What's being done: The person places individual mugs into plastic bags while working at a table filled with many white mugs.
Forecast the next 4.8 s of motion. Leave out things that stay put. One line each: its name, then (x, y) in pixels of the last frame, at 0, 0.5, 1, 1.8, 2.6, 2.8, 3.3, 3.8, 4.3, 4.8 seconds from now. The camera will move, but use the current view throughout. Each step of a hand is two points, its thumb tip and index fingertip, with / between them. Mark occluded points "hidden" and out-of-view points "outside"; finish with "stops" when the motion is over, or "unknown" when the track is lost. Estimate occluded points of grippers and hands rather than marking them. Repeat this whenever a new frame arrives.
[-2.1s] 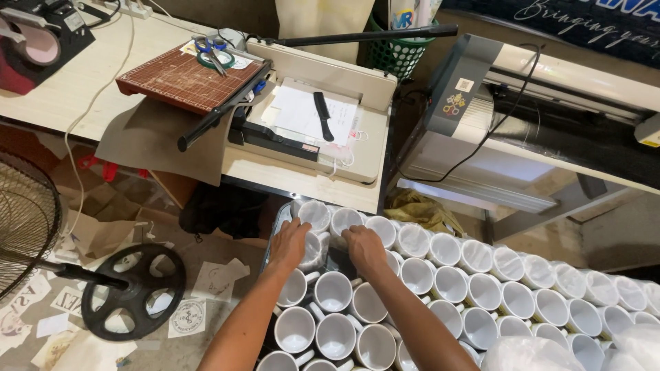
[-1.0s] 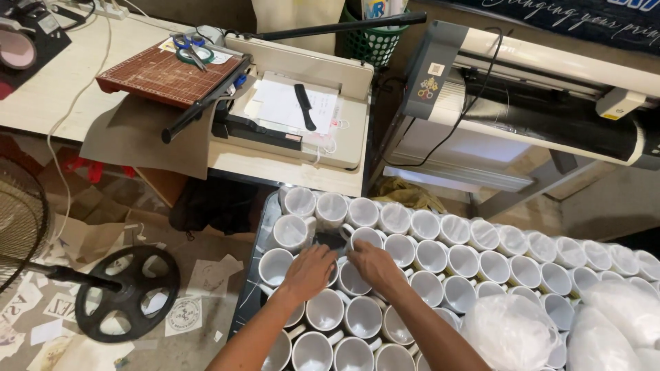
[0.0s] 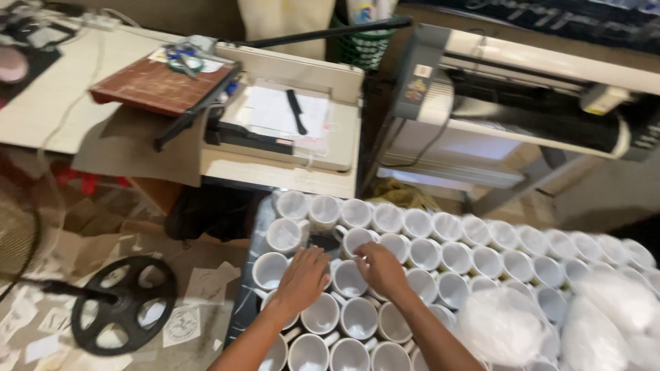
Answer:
clear plastic bag: hidden hidden hidden (543, 316) (450, 313) (437, 327) (390, 324) (345, 304) (349, 290) (370, 286)
bundle of white plastic bags: (499, 327) (499, 327) (493, 312) (499, 328) (498, 313) stops
left hand: (327, 275)/(327, 255) (448, 326)/(457, 305) (535, 358)/(535, 311) (552, 331)/(533, 327) (428, 296)/(421, 290) (397, 304)/(392, 294) (340, 303)/(340, 302) (324, 284)/(322, 282) (316, 290)/(319, 274) (348, 361)/(358, 361)
right hand: (357, 260)/(357, 254) (525, 311)/(525, 303) (531, 329)/(529, 321) (561, 329)/(559, 307) (481, 328)/(487, 325) (483, 316)/(486, 317) (458, 275)/(457, 272) (363, 324)/(366, 293) (387, 290)/(381, 283) (389, 279)/(371, 272)

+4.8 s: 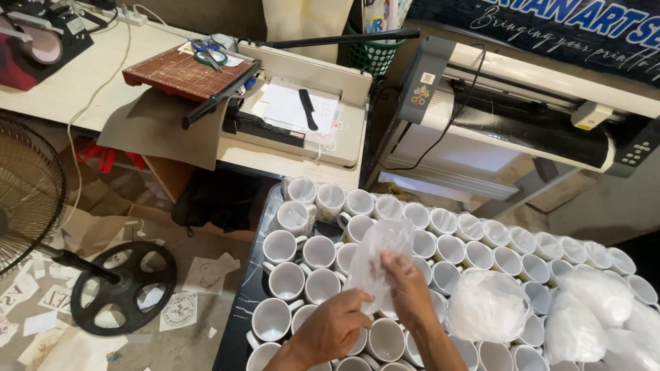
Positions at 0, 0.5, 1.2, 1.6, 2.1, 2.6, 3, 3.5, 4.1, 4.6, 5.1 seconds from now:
white mug with yellow print: (359, 229) (359, 229) (359, 229) (359, 229) (360, 232) (365, 228) (417, 250) (403, 290) (393, 252) (394, 261) (369, 276)
clear plastic bag: (377, 263) (364, 297) (363, 279) (348, 282) (355, 309) (357, 307) (380, 297) (401, 257) (409, 252) (408, 269) (382, 278)
left hand: (356, 324)/(366, 323) (362, 283)/(349, 271) (338, 293)/(344, 256) (315, 296)/(316, 257) (320, 315)/(326, 276) (323, 311)/(331, 271) (343, 294)/(352, 255) (382, 301)/(400, 258) (441, 342)/(466, 322) (390, 242)/(395, 239) (354, 253)/(380, 256)
right hand: (394, 260)/(378, 255) (368, 285)/(359, 285) (373, 292)/(372, 282) (368, 298)/(369, 262) (341, 238)/(348, 240) (351, 236)/(360, 243) (427, 264)/(420, 255) (384, 316)/(397, 290) (398, 324)/(400, 307) (392, 292)/(406, 264) (409, 260)/(421, 233)

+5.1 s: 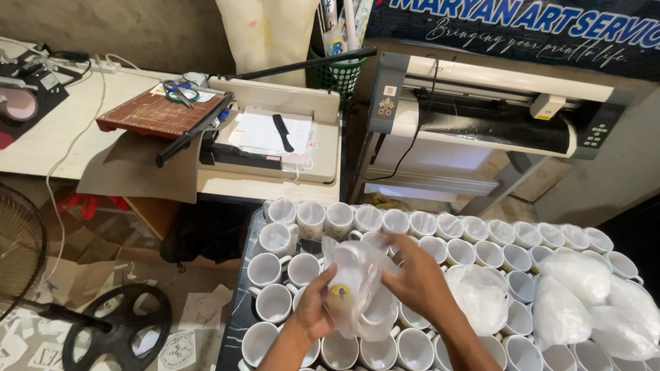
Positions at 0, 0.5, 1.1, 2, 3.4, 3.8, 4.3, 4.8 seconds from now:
white mug with yellow print: (351, 285) (346, 289) (351, 298) (353, 294) (364, 300) (364, 294) (350, 291) (353, 284)
left hand: (331, 265)/(358, 264) (318, 266)/(352, 265) (322, 269)/(354, 269) (332, 270)/(359, 272) (340, 280)/(376, 277) (336, 276)/(373, 274) (318, 270)/(357, 263) (320, 268)/(355, 260)
right hand: (381, 264)/(390, 236) (391, 294)/(381, 258) (393, 296)/(383, 290) (367, 316)/(364, 303) (376, 254)/(374, 251) (376, 240)/(366, 257) (380, 263)/(395, 215) (374, 277)/(386, 223)

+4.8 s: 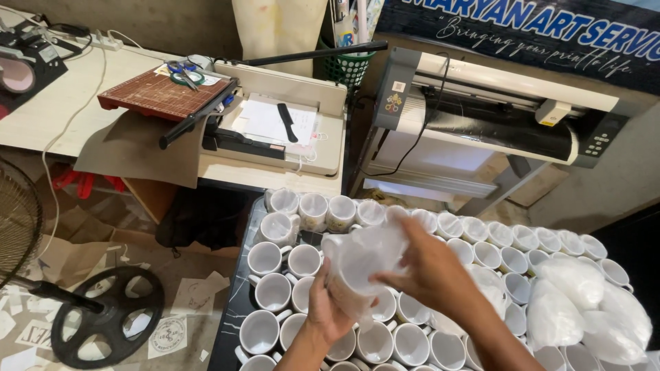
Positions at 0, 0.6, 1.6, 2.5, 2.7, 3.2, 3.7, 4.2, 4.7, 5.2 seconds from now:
white mug with yellow print: (356, 276) (357, 288) (355, 282) (354, 281) (353, 280) (353, 287) (344, 322) (311, 218) (310, 223) (304, 223)
clear plastic bag: (363, 268) (356, 277) (350, 276) (349, 277) (349, 277) (353, 283) (340, 323) (308, 218) (306, 224) (301, 224)
left hand: (322, 258)/(357, 252) (330, 264)/(360, 256) (323, 261)/(356, 259) (320, 258)/(357, 260) (319, 257)/(357, 260) (334, 263)/(362, 269) (336, 282)/(361, 306) (308, 260)/(294, 236) (304, 266)/(294, 238) (303, 267)/(292, 238)
right hand: (379, 270)/(394, 217) (365, 290)/(374, 246) (359, 282)/(357, 248) (374, 293)/(365, 275) (362, 317)/(360, 289) (369, 308)/(374, 280) (372, 352)/(337, 300) (313, 237)/(322, 199) (307, 240)/(312, 205) (295, 240)/(297, 209)

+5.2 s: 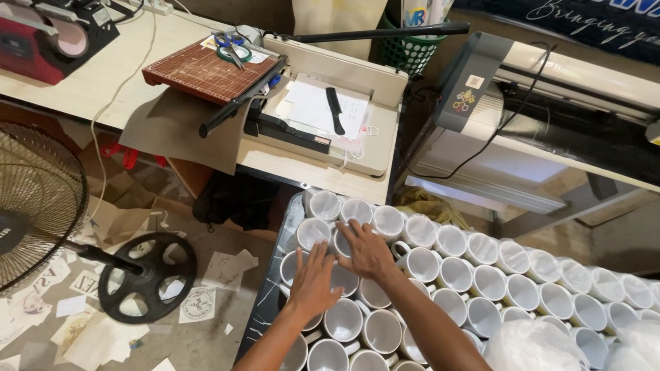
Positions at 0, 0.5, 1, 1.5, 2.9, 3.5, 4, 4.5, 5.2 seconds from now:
clear plastic bag: hidden hidden hidden hidden hidden hidden hidden (605, 367) (492, 327)
bundle of white plastic bags: (531, 348) (531, 348) (531, 348) (531, 348) (531, 348) (514, 353) (546, 361) outside outside
left hand: (341, 290)/(332, 255) (326, 258)/(317, 234) (306, 239)/(318, 215) (317, 229)/(321, 207) (367, 245)/(368, 223) outside/(549, 354) outside/(585, 357) outside/(601, 340) (449, 289)/(448, 288)
right hand: (335, 258)/(340, 221) (356, 249)/(367, 228) (360, 247)/(361, 219) (359, 229)/(363, 214) (465, 335)/(465, 321) (540, 370)/(541, 360) outside outside/(604, 357) (540, 334)/(527, 330)

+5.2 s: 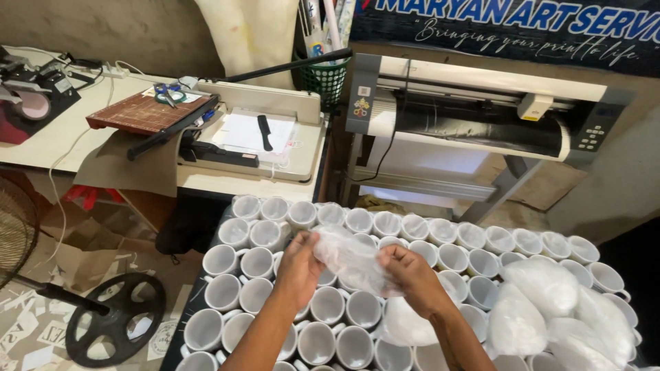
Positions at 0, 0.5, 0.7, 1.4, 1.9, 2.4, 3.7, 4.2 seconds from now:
white mug with yellow print: (335, 240) (335, 240) (335, 240) (335, 240) (335, 240) (339, 240) (324, 285) (337, 257)
clear plastic bag: (352, 260) (326, 265) (303, 257) (282, 257) (289, 278) (290, 282) (292, 254) (324, 256)
left hand: (315, 235)/(318, 236) (303, 274)/(300, 251) (267, 247)/(267, 238) (254, 255)/(263, 231) (259, 277)/(269, 248) (256, 279)/(266, 253) (286, 283)/(303, 253) (292, 292)/(287, 261)
right hand: (384, 257)/(380, 259) (369, 231)/(362, 238) (340, 260)/(340, 260) (295, 291)/(307, 238) (338, 244)/(340, 243) (322, 244)/(334, 243) (307, 304)/(315, 286) (339, 274)/(340, 262)

